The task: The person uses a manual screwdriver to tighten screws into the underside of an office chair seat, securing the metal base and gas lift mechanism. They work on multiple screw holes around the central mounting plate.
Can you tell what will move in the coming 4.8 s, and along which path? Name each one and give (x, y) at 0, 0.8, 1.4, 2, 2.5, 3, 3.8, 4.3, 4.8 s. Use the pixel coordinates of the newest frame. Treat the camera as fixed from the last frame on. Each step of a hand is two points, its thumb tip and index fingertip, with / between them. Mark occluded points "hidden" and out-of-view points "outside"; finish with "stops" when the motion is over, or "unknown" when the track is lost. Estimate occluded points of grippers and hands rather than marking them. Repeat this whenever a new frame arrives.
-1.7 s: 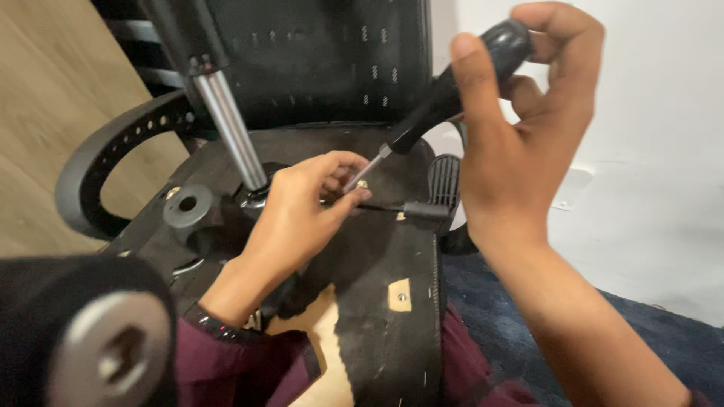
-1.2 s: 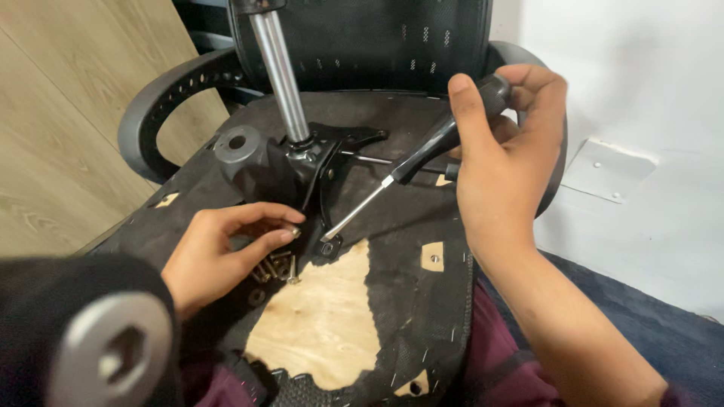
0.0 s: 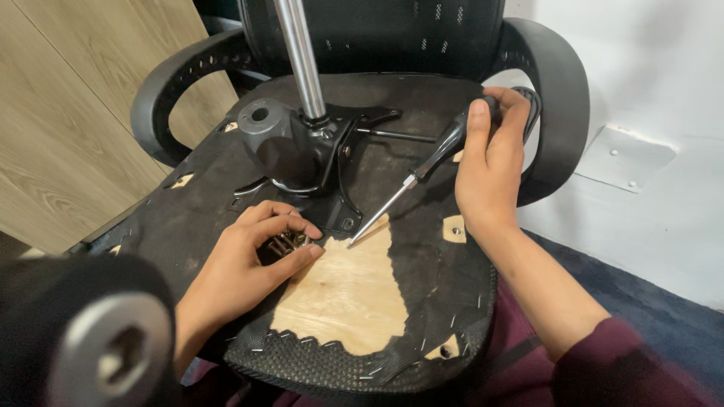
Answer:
black-handled screwdriver: (430, 165) (450, 152) (366, 97) (181, 99) (177, 109) (175, 111) (181, 117) (174, 118) (174, 118)
black office chair: (334, 187) (333, 188) (336, 173) (299, 203) stops
metal screw: (230, 127) (230, 127) (230, 127) (230, 127) (230, 127) (179, 163) stops
left hand: (315, 255)/(314, 235) (344, 258)/(335, 223) (117, 144)/(105, 123) (128, 136)/(141, 109) (180, 134)/(187, 109) (177, 131)/(183, 111) (185, 134)/(194, 119) (180, 131)/(193, 117) (176, 129)/(192, 112)
right hand: (482, 104)/(489, 93) (498, 86)/(499, 83) outside (120, 44)/outside (131, 72)/(132, 28) (119, 74)/(123, 26) (119, 86)/(148, 38) (106, 79)/(151, 38) (111, 79)/(152, 45)

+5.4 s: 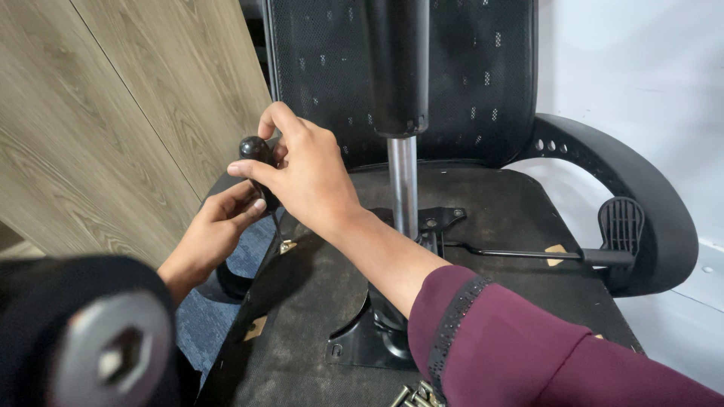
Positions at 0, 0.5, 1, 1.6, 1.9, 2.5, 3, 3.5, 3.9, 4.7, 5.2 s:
metal screw: (286, 244) (286, 246) (278, 246) (266, 241) (274, 237) (281, 240) (281, 243) (287, 239) (280, 237) (275, 244) (274, 243)
left hand: (265, 201)/(277, 183) (266, 205)/(277, 188) (276, 205)/(275, 201) (291, 209)/(266, 205) (286, 209)/(279, 189) (289, 210)/(282, 197) (278, 205)/(276, 196) (280, 203)/(271, 184) (280, 207)/(267, 199) (282, 204)/(280, 181) (279, 203)/(265, 193)
right hand: (231, 169)/(268, 140) (233, 171)/(270, 145) (247, 164)/(262, 142) (250, 169)/(249, 134) (265, 163)/(255, 134) (257, 169)/(258, 142) (257, 166)/(254, 132) (261, 170)/(241, 129) (249, 174)/(245, 149) (249, 171)/(245, 144) (252, 166)/(242, 132)

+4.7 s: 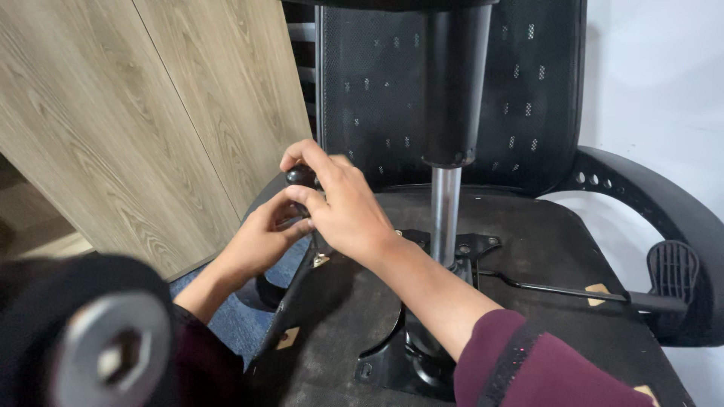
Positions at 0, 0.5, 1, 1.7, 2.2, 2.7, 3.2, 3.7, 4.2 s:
black-handled screwdriver: (304, 210) (306, 206) (306, 213) (290, 230) (288, 231) (280, 234) (290, 222) (275, 233) (291, 225)
left hand: (317, 221)/(315, 199) (313, 220)/(301, 209) (311, 228)/(296, 219) (302, 240)/(301, 224) (300, 253)/(299, 233) (294, 246)/(282, 233) (296, 245)/(294, 233) (275, 250)/(281, 233) (304, 243)/(295, 227)
right hand: (293, 190)/(292, 166) (297, 185)/(291, 155) (293, 194)/(289, 160) (290, 213)/(267, 187) (282, 230)/(268, 199) (284, 221)/(264, 194) (290, 207)/(275, 179) (280, 217)/(258, 189) (281, 226)/(279, 189)

